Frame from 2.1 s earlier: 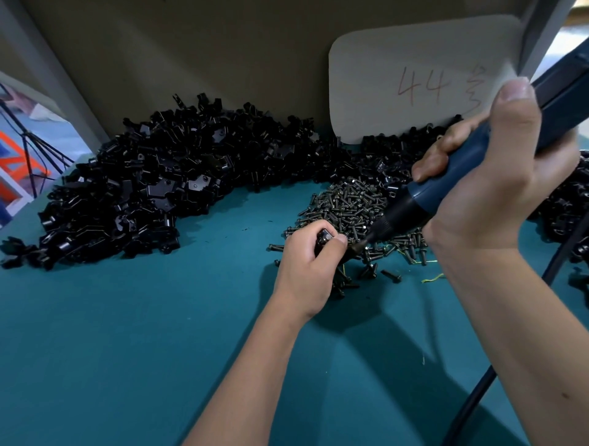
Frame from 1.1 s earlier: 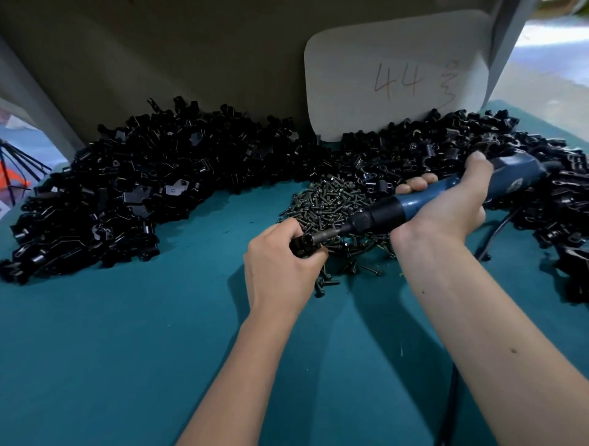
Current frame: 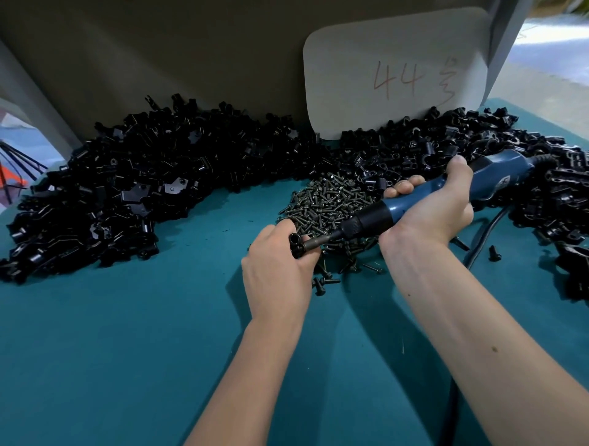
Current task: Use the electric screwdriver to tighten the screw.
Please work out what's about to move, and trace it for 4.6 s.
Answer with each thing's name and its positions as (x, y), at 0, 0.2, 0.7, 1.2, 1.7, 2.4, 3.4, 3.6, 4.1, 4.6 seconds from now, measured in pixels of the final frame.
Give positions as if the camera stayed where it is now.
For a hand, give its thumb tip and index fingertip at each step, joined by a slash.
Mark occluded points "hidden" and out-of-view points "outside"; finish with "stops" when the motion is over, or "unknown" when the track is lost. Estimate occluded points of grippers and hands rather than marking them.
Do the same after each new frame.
blue electric screwdriver: (419, 201) (417, 200) (416, 198) (414, 197) (414, 196) (415, 201) (419, 195) (418, 201) (420, 188) (399, 204)
black ring clamp assembly: (297, 246) (296, 245) (295, 247) (295, 246) (295, 247) (303, 246) (300, 240) (306, 238) (306, 241) (246, 226)
left hand: (308, 248)/(292, 256) (307, 248)/(292, 256) (305, 248)/(289, 257) (307, 249)/(290, 257) (306, 247)/(291, 256) (309, 238)/(295, 249) (311, 236)/(289, 251) (316, 234)/(295, 242) (320, 242)/(298, 253) (263, 203)/(255, 237)
right hand: (440, 158)/(432, 173) (440, 157)/(432, 173) (439, 156)/(430, 172) (438, 153)/(430, 168) (437, 152)/(430, 169) (434, 159)/(432, 177) (446, 146)/(438, 166) (437, 154)/(425, 175) (449, 132)/(437, 156) (400, 149)/(412, 171)

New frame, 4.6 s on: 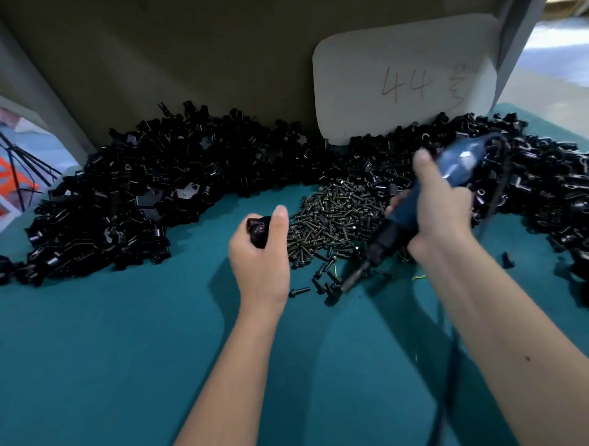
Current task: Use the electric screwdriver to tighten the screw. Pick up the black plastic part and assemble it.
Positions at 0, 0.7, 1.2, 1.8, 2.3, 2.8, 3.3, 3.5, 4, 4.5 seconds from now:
blue electric screwdriver: (410, 210) (363, 212) (361, 230) stops
black ring clamp assembly: (259, 231) (301, 228) (377, 213) hidden hidden hidden hidden hidden hidden hidden
black curved clamp half: hidden hidden hidden hidden hidden hidden hidden hidden (307, 209) (331, 181)
black clamp bracket: hidden hidden hidden hidden hidden hidden hidden hidden (253, 219) (278, 207)
left hand: (275, 209)/(268, 242) (279, 204)/(291, 225) (387, 198)/(374, 216) outside (551, 246)/(556, 240) (438, 185)/(437, 183) (204, 243)/(172, 233) (205, 244)/(176, 241) (269, 222)/(256, 202) (277, 209)/(274, 196)
right hand: (411, 156)/(423, 177) (348, 208)/(378, 187) (390, 191)/(380, 211) outside (533, 226)/(540, 212) (428, 167)/(429, 177) (292, 201)/(280, 220) (282, 207)/(271, 226) (296, 216)/(295, 201) (332, 173)/(328, 160)

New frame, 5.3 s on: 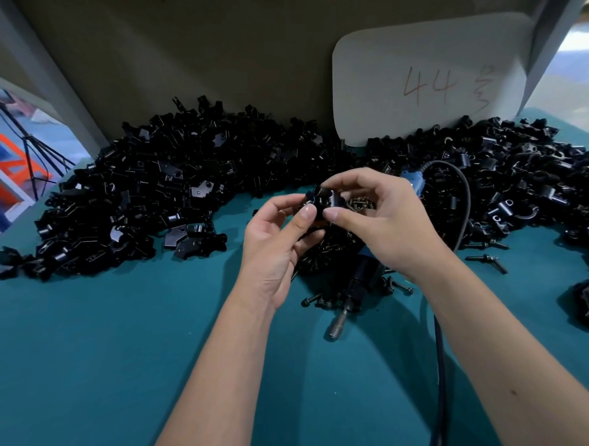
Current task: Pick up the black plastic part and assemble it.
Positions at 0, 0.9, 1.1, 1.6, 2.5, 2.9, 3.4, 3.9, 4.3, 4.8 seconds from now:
black curved clamp half: (330, 200) (318, 203) (319, 210) (316, 210) (273, 202) (304, 208) (312, 208) (311, 207) (316, 208) (316, 208)
black clamp bracket: (314, 204) (308, 205) (307, 213) (304, 214) (258, 215) (289, 222) (298, 212) (296, 211) (301, 211) (302, 210)
small dark screw: hidden hidden hidden hidden hidden (337, 190) (325, 202) (319, 202) (319, 204) hidden
left hand: (310, 209)/(307, 199) (317, 216)/(313, 200) (307, 211)/(306, 198) (310, 221)/(309, 207) (259, 197)/(262, 197) (290, 206)/(295, 203) (314, 223)/(308, 205) (316, 224)/(309, 206) (319, 224)/(311, 207) (315, 221)/(317, 207)
right hand: (325, 211)/(325, 185) (321, 217)/(316, 193) (319, 222)/(317, 199) (315, 227)/(315, 204) (304, 268)/(294, 267) (335, 194)/(339, 188) (329, 203)/(329, 202) (325, 203)/(320, 201) (322, 201)/(329, 210) (318, 199)/(327, 209)

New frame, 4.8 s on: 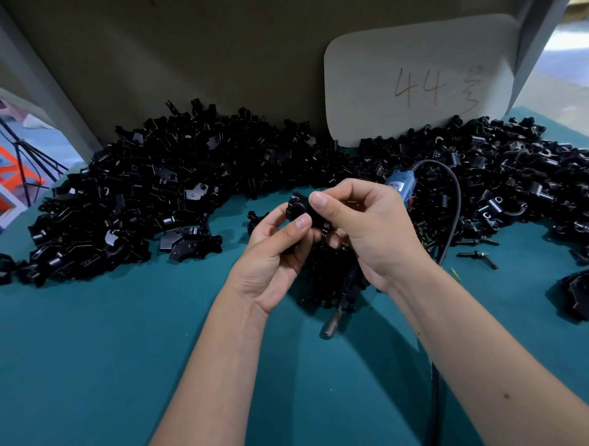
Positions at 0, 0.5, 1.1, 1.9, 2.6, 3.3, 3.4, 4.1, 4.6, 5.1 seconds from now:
black curved clamp half: (309, 208) (305, 206) (303, 204) (303, 206) (283, 201) (283, 202) (295, 207) (322, 220) (325, 224) (333, 220)
black clamp bracket: (295, 211) (291, 209) (289, 207) (290, 209) (271, 208) (269, 218) (280, 219) (306, 228) (310, 232) (317, 229)
small dark screw: hidden hidden hidden hidden hidden (298, 221) (312, 200) (313, 200) (317, 202) (322, 203)
left hand: (308, 221)/(311, 207) (314, 220)/(311, 205) (312, 218)/(307, 205) (314, 220)/(315, 203) (290, 210)/(287, 205) (266, 198)/(273, 200) (280, 203)/(284, 202) (312, 213)/(318, 208) (311, 211)/(321, 206) (320, 212)/(328, 208)
right hand: (310, 199)/(320, 208) (309, 197)/(312, 202) (307, 197)/(301, 192) (305, 196)/(316, 203) (294, 199)/(315, 198) (301, 215)/(309, 220) (318, 196)/(317, 202) (321, 201)/(314, 198) (313, 202)/(324, 210) (321, 180)/(333, 207)

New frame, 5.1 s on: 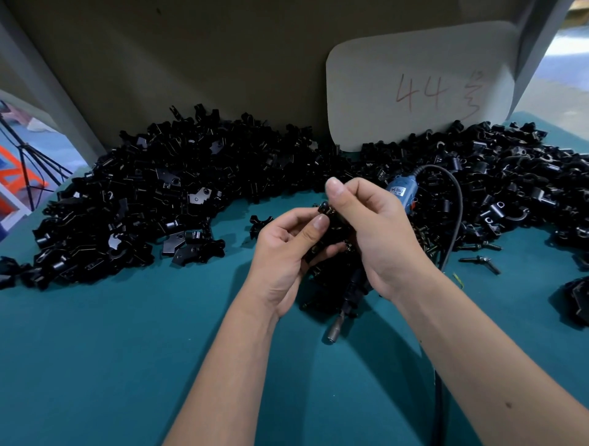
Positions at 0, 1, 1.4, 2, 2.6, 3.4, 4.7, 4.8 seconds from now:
black curved clamp half: (336, 225) (327, 226) (326, 223) (327, 230) (316, 208) (322, 208) (310, 219) (292, 223)
black clamp bracket: (319, 235) (312, 234) (311, 232) (313, 242) (302, 224) (307, 224) (302, 222) (284, 234)
left hand: (323, 217)/(330, 213) (314, 216)/(322, 212) (314, 218)/(320, 212) (320, 218)/(328, 211) (301, 209)/(309, 205) (306, 210)/(315, 206) (301, 201)/(318, 218) (283, 205)/(295, 225)
right hand: (324, 186)/(335, 212) (318, 199)/(313, 199) (317, 198)/(318, 201) (315, 199)/(323, 209) (327, 196)/(321, 195) (323, 195)/(339, 207) (296, 230)/(298, 214) (311, 211)/(314, 184)

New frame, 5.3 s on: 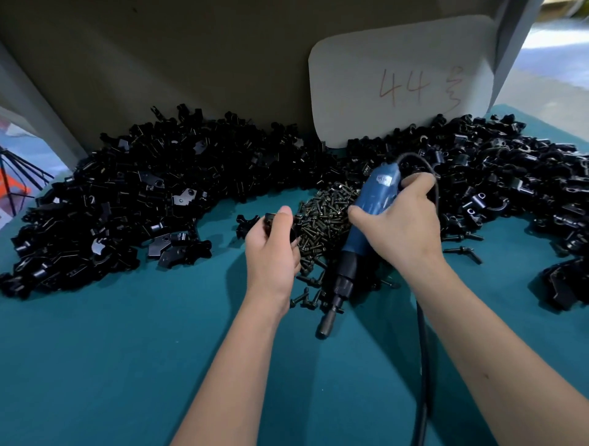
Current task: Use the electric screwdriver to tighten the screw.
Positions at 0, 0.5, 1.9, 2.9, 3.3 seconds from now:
blue electric screwdriver: (361, 230) (396, 198) (424, 218) (407, 220) (406, 214)
black curved clamp half: (293, 227) (273, 222) (297, 240) (283, 241) (281, 240)
black clamp bracket: (271, 224) (253, 223) (292, 247) (279, 249) (277, 248)
left hand: (286, 209)/(280, 233) (269, 208)/(261, 238) (305, 236)/(287, 251) (294, 236)/(274, 256) (293, 235)/(274, 257)
right hand: (349, 205)/(399, 188) (403, 150)/(395, 169) (426, 187)/(431, 197) (407, 189)/(418, 198) (405, 182)/(420, 191)

